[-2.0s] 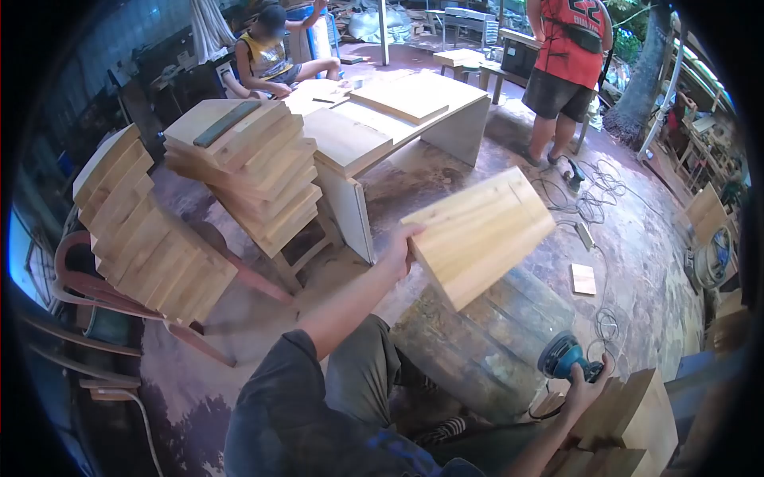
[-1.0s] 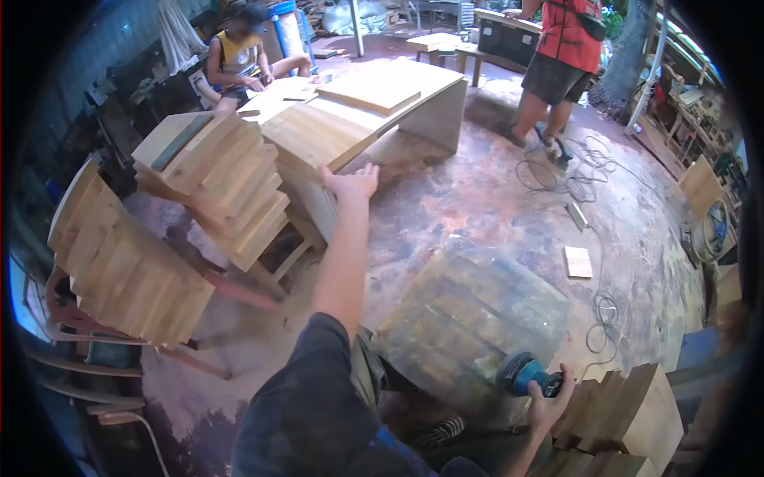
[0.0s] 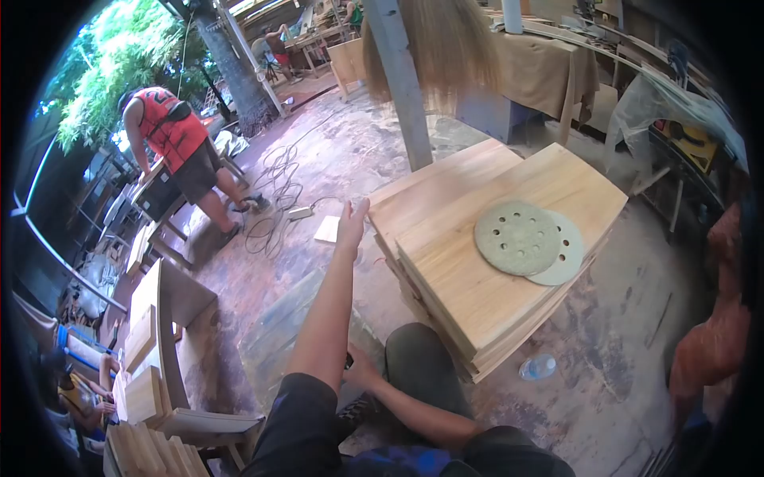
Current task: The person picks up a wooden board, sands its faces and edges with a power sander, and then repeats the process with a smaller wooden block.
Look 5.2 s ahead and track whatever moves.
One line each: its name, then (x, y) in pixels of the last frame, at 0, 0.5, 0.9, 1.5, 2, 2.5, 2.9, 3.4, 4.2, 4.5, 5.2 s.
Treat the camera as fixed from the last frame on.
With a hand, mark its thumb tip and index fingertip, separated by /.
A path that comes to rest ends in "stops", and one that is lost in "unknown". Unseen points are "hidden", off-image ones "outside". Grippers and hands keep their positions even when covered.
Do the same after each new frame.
pinkish wooden board: (439, 185) (430, 188) (295, 263) (286, 367) (287, 364) (293, 363) stops
blue orbital power sander: (347, 361) (342, 361) (325, 417) (290, 399) (293, 372) (262, 310) (257, 303) (254, 314) (291, 374) (305, 389) (281, 352)
left hand: (366, 197)/(357, 201) (378, 211)/(380, 225) (220, 283)/(236, 275) (295, 429)/(314, 420) (324, 377)/(294, 350) (282, 319)/(261, 301) (273, 311)/(255, 298) (273, 322)/(252, 310) (316, 382)/(284, 360) (331, 396)/(297, 373) (302, 359)/(274, 341)
right hand: (329, 370)/(334, 338) (328, 371)/(332, 340) (330, 413)/(322, 380) (294, 394)/(278, 368) (297, 366)/(276, 357) (254, 306)/(242, 298) (249, 298)/(236, 291) (247, 311)/(232, 304) (283, 375)/(265, 367) (300, 391)/(279, 379) (273, 350)/(259, 343)

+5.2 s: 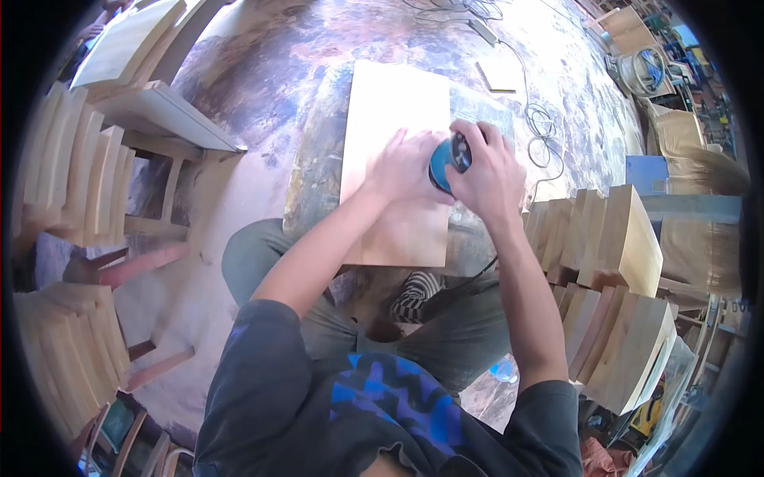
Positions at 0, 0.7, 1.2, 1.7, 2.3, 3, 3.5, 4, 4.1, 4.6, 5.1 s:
blue orbital power sander: (450, 162) (450, 90) (427, 252) (428, 84) (408, 126) (436, 98) (435, 62) (423, 87) (418, 129) (441, 261) (405, 97)
left hand: (451, 191)/(442, 133) (453, 123)/(438, 77) (426, 271)/(422, 207) (432, 120)/(420, 69) (414, 162)/(399, 107) (441, 127)/(433, 78) (444, 94)/(429, 56) (433, 123)/(417, 77) (426, 164)/(409, 107) (381, 233)/(347, 191) (418, 134)/(403, 80)
right hand: (459, 158)/(454, 128) (454, 78)/(449, 52) (433, 267)/(424, 232) (433, 69)/(424, 47) (411, 118)/(404, 81) (441, 86)/(435, 61) (442, 47)/(436, 30) (427, 70)/(424, 46) (422, 115)/(417, 86) (447, 274)/(443, 236) (407, 84)/(402, 58)

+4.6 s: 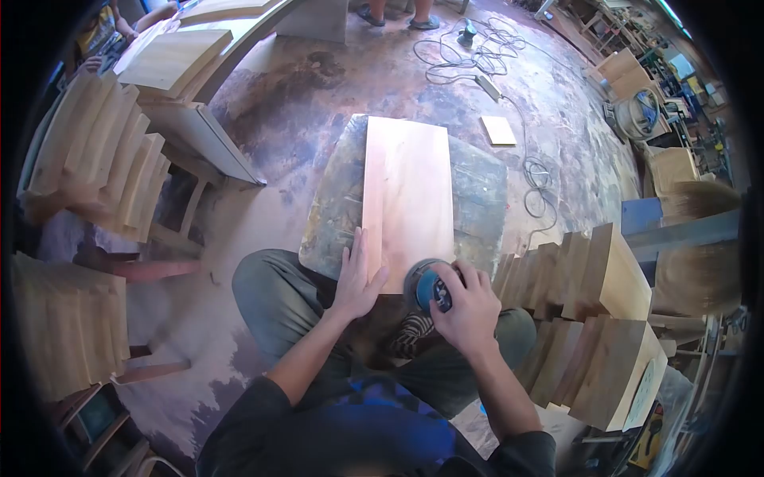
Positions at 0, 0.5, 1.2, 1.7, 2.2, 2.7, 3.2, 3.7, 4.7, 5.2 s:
blue orbital power sander: (433, 287) (412, 152) (402, 165) (409, 257) (405, 111) (398, 198) (407, 301) (411, 252) (397, 111) (388, 274)
left hand: (385, 265)/(358, 228) (421, 184)/(411, 137) (414, 197)/(397, 155) (411, 267)/(405, 218) (413, 142)/(397, 106) (411, 226)/(397, 175) (409, 318)/(402, 263) (411, 269)/(406, 220) (403, 139)/(386, 105) (399, 296)/(381, 237)
right hand: (438, 300)/(436, 266) (414, 140)/(412, 118) (405, 158)/(401, 131) (414, 262)/(405, 226) (405, 97)/(403, 79) (403, 190)/(398, 163) (411, 308)/(408, 272) (419, 258)/(411, 223) (399, 95)/(395, 75) (396, 279)/(386, 245)

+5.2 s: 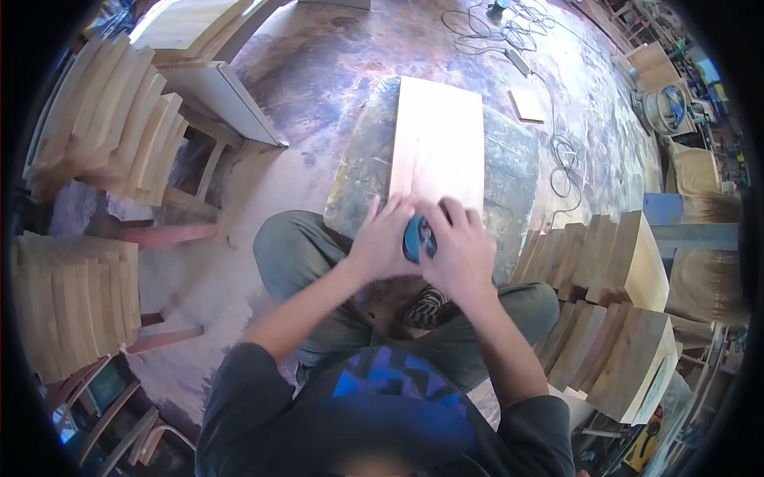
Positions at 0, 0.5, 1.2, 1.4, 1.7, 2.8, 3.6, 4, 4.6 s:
blue orbital power sander: (420, 238) (435, 145) (439, 71) (444, 81) (427, 115) (410, 63) (387, 129) (402, 87) (386, 210)
left hand: (429, 263)/(413, 200) (443, 175)/(428, 118) (443, 103)/(428, 59) (426, 122)/(381, 87) (409, 241)/(379, 199) (404, 235)/(381, 198) (396, 151)/(363, 101) (419, 111)/(398, 76) (402, 234)/(378, 181)
right hand: (430, 244)/(422, 206) (440, 140)/(434, 110) (443, 54)/(441, 37) (451, 62)/(446, 42) (435, 98)/(431, 70) (416, 40)/(411, 21) (396, 120)/(391, 89) (405, 75)/(407, 48) (392, 225)/(393, 181)

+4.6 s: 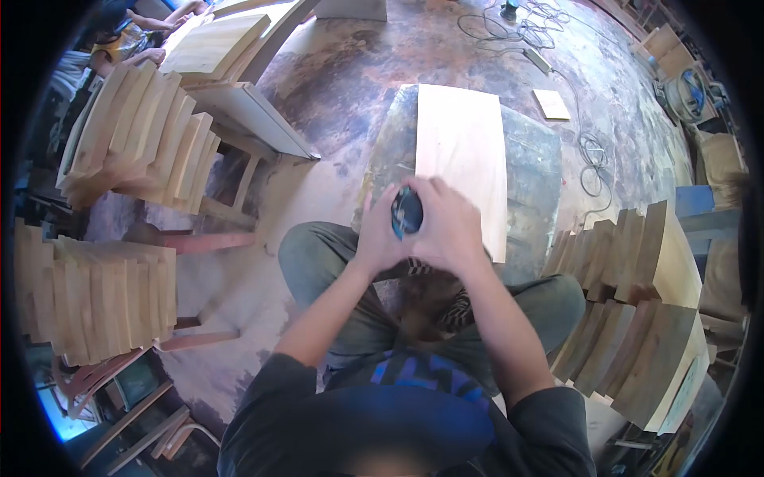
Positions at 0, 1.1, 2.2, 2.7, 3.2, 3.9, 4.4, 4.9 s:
pinkish wooden board: (461, 169) (461, 169) (461, 169) (455, 166) (445, 158) (458, 170) (468, 158) (480, 172)
blue orbital power sander: (407, 212) (431, 181) (432, 259) (433, 179) (430, 74) (426, 188) (494, 83) (499, 106)
left hand: (425, 236)/(401, 185) (447, 206)/(424, 155) (444, 280)/(422, 230) (406, 243)/(424, 255) (416, 248)/(425, 263) (396, 251)/(423, 257) (422, 246)/(425, 259) (422, 243)/(425, 258)
right hand: (410, 224)/(408, 182) (430, 193)/(430, 149) (443, 262)/(420, 229) (446, 175)/(425, 143) (431, 56)/(423, 33) (428, 183)/(414, 148) (500, 65)/(489, 43) (502, 86)/(499, 59)

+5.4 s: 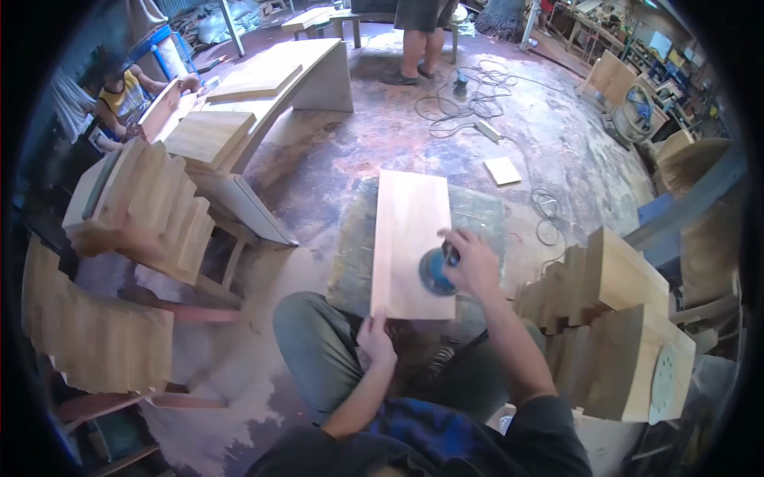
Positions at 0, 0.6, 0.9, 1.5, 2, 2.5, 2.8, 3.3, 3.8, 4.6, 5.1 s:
pinkish wooden board: (413, 243) (411, 234) (402, 234) (405, 229) (400, 237) (413, 237) (415, 226) (427, 215) (431, 220) (414, 229) (410, 228)
blue orbital power sander: (442, 267) (478, 175) (441, 181) (380, 220) (337, 243) (396, 207) (471, 170) (507, 156) (469, 154) (357, 212) (379, 193)
left hand: (378, 307)/(385, 316) (369, 261)/(360, 241) (368, 262)/(359, 248) stops
right hand: (455, 258)/(446, 229) (482, 158)/(474, 119) (444, 164)/(430, 127) (384, 201)/(363, 168) (335, 225)/(311, 197) (390, 185)/(378, 152) (472, 151)/(465, 120) (511, 138)/(507, 110) (474, 143)/(458, 112) (359, 199)/(330, 177) (382, 182)/(356, 158)

